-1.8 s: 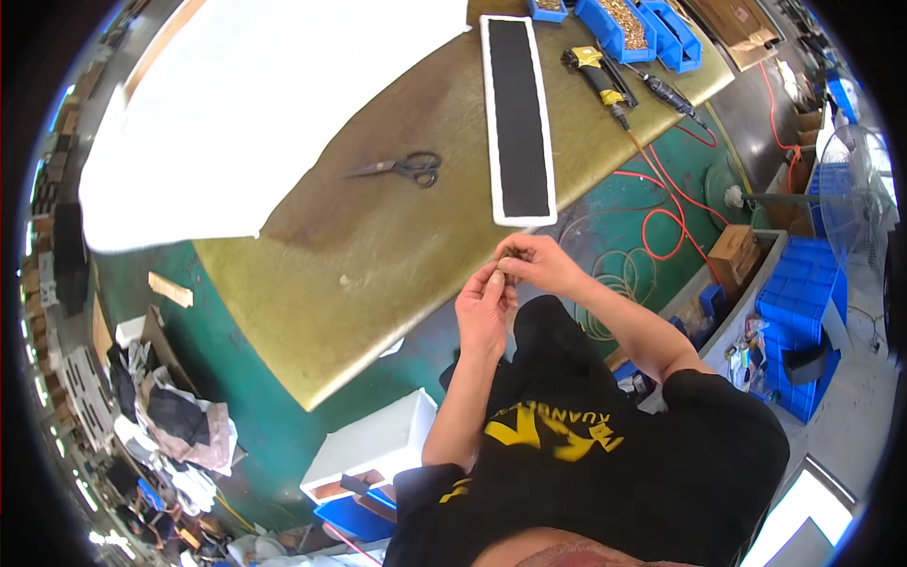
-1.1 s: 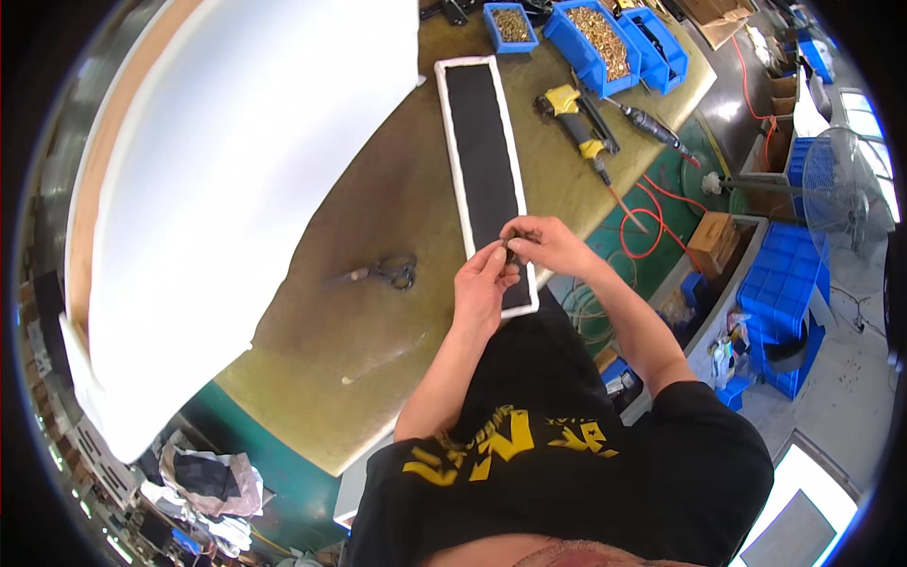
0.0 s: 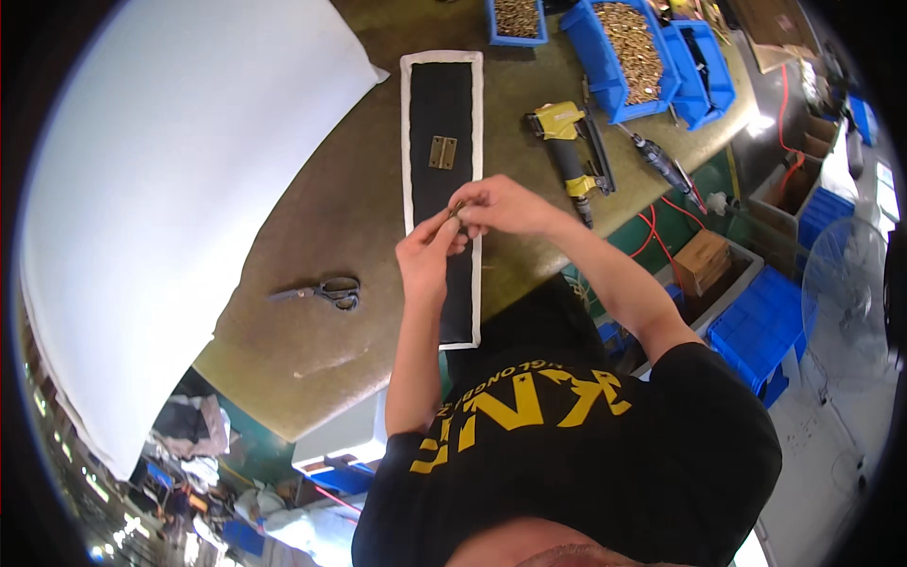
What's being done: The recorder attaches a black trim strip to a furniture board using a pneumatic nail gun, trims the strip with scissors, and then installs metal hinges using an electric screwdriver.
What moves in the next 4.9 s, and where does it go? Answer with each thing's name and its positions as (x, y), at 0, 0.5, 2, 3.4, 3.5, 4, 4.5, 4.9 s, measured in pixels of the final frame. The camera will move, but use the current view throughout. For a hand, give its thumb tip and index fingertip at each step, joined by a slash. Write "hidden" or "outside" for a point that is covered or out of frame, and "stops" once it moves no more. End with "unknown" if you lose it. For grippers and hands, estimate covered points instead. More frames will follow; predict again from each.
brass hinge: (459, 213) (446, 264) hidden (451, 264) stops
black electric screwdriver: (663, 164) (663, 164) (663, 164) (663, 164) (663, 164) (656, 163) (685, 210) (720, 276)
left hand: (454, 222)/(451, 211) (438, 259)/(434, 276) (475, 122)/(509, 108) (498, 177)/(512, 174) (504, 185)/(513, 177) (495, 218)/(504, 223) (498, 255)/(506, 263) (487, 289)/(497, 284)
right hand: (461, 214)/(452, 215) (483, 164)/(475, 151) (522, 153)/(512, 138) (569, 143)/(570, 124) (620, 172)/(611, 169) (656, 149)/(647, 163) (697, 205)/(687, 193) (754, 292)/(748, 242)

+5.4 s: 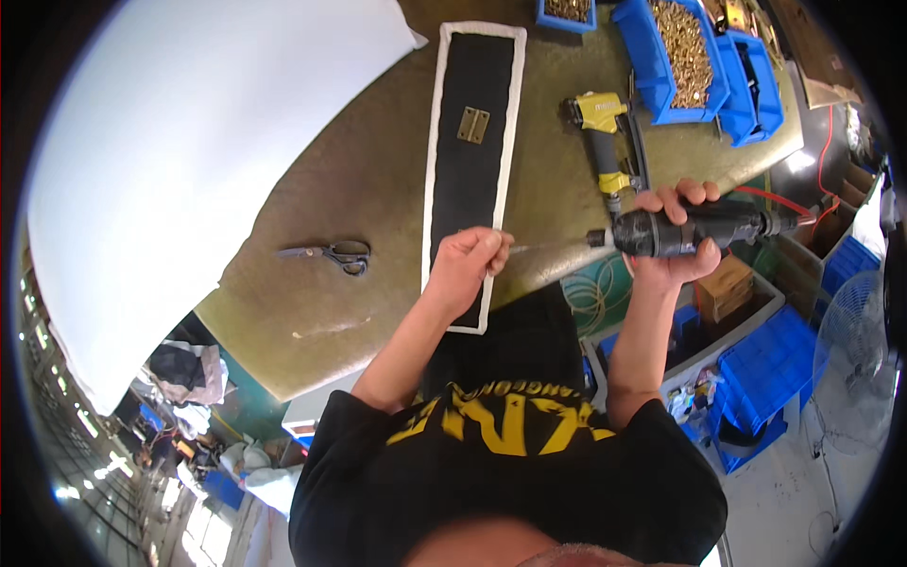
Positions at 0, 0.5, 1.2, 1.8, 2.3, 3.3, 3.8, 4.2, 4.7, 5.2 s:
brass hinge: (473, 125) (473, 125) (473, 125) (450, 78) (462, 95) (469, 83) stops
black electric screwdriver: (687, 230) (670, 188) (687, 183) (685, 177) (699, 177) (578, 25) (564, 22) (497, 14) (481, 15) (477, 19)
left hand: (499, 242)/(510, 246) (506, 204)/(514, 200) (498, 174)/(510, 177) (448, 87)/(438, 78) (459, 106)/(455, 102) (466, 95)/(464, 90) (469, 95)/(469, 90) stops
right hand: (709, 258)/(716, 195) (691, 208)/(695, 156) (724, 212)/(711, 151) (723, 203)/(715, 141) (726, 227)/(734, 131) (550, 40)/outside (525, 41)/outside (463, 47)/(451, 14) (453, 48)/(440, 19) (450, 53)/(437, 19)

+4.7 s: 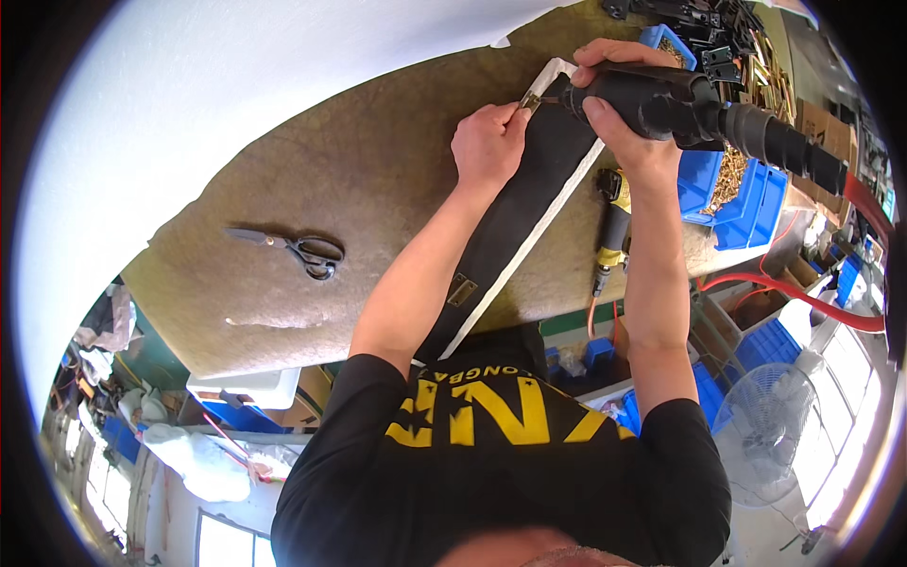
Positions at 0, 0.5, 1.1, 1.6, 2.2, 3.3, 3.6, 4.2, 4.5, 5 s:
black electric screwdriver: (659, 106) (650, 105) (698, 189) (701, 251) (700, 242) (699, 192) (689, 173) (648, 108) (642, 114) (635, 122)
left hand: (524, 114)/(520, 110) (526, 113)/(521, 109) (517, 119)/(513, 116) (515, 177)/(523, 187) (519, 180)/(528, 178) (511, 140)/(510, 124) (512, 138)/(513, 124) (513, 132)/(515, 120) stops
right hand: (588, 102)/(598, 62) (577, 101)/(593, 57) (628, 164)/(683, 126) (706, 267)/(735, 220) (702, 260)/(733, 209) (654, 181)/(704, 142) (633, 160)/(681, 124) (565, 115)/(572, 60) (554, 123)/(568, 71) (552, 128)/(567, 80)

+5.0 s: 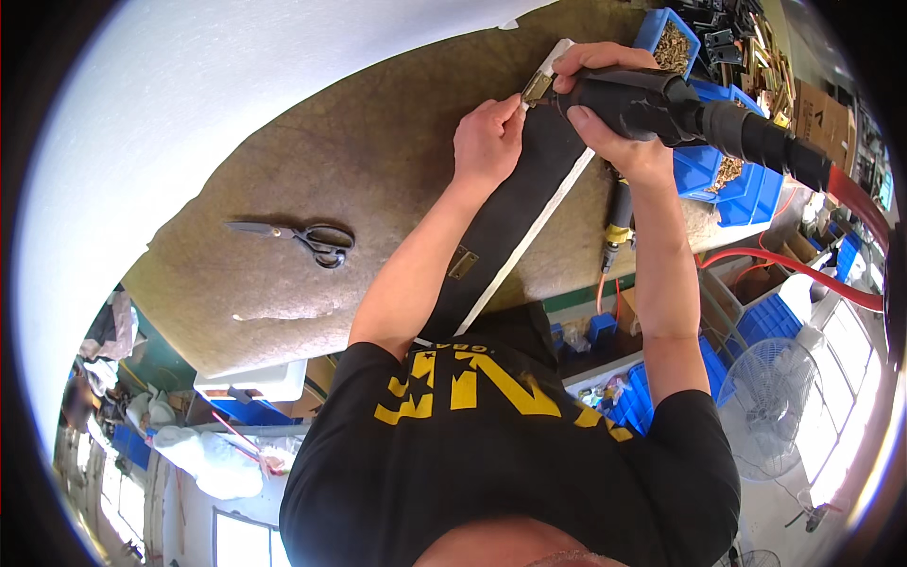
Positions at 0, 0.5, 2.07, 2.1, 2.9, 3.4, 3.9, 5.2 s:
brass hinge: (462, 262) (462, 262) (462, 262) (462, 262) (430, 264) (420, 265) stops
black electric screwdriver: (652, 108) (699, 200) (607, 365) (612, 364) (607, 350) (567, 369) (545, 380) (490, 369)
left hand: (522, 111)/(520, 99) (503, 126)/(500, 107) (478, 330)/(489, 321) (482, 330)/(493, 321) (428, 265)/(415, 252) (419, 263)/(416, 254) (421, 268)/(418, 257) (427, 268)/(423, 256)
right hand: (571, 111)/(586, 64) (653, 181)/(698, 139) (619, 380)/(639, 343) (622, 378)/(642, 341) (618, 364)/(628, 322) (579, 385)/(598, 347) (553, 393)/(580, 361) (473, 361)/(499, 345)

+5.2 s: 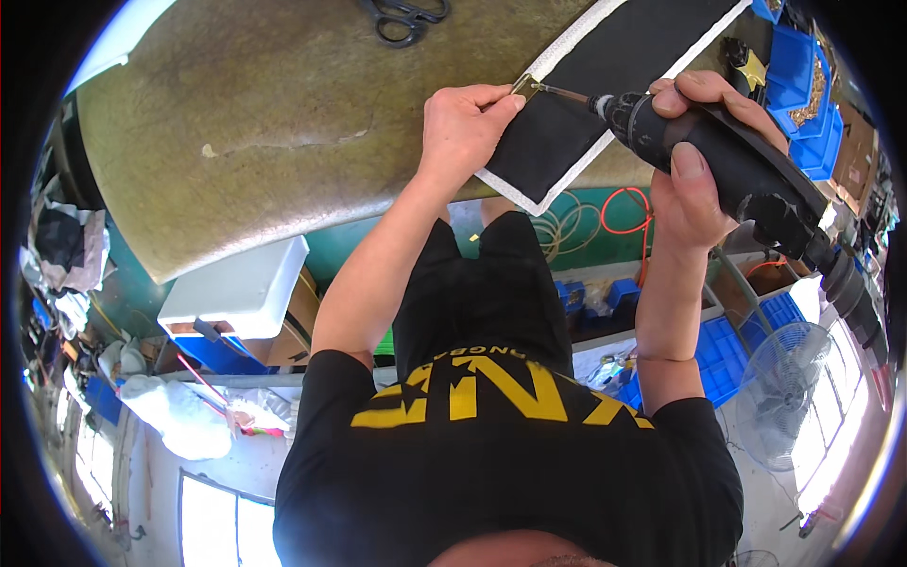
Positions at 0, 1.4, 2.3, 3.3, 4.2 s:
black electric screwdriver: (716, 156) (701, 109) (742, 227) (733, 230) (657, 174)
left hand: (518, 100)/(509, 91) (520, 98)/(514, 94) (519, 163)/(531, 146) (481, 154)/(449, 131) (492, 152)/(480, 144)
right hand: (678, 149)/(745, 99) (614, 123)/(649, 37) (752, 246)/(777, 190) (719, 252)/(778, 192) (566, 182)/(597, 97)

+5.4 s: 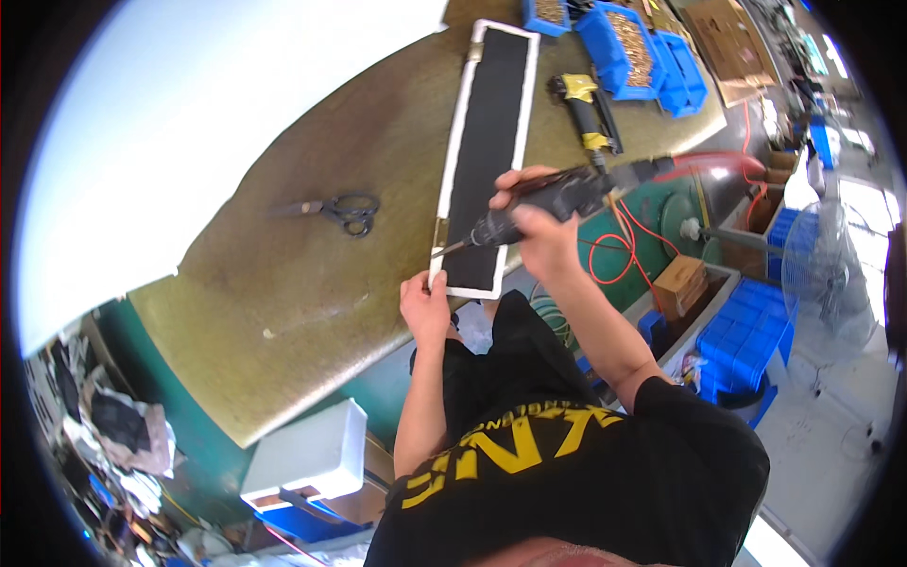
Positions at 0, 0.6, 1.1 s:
black board with white edging: (489, 153) (461, 148) (449, 151)
brass hinge: (475, 51) (464, 59) (460, 66)
brass hinge: (441, 232) (421, 240) (415, 244)
black electric screwdriver: (553, 201) (670, 168) (711, 138)
left hand: (440, 275)/(431, 275) (409, 254)/(399, 259) (391, 265)/(384, 268)
right hand: (517, 215)/(520, 177) (673, 149)/(673, 155) (706, 123)/(709, 133)

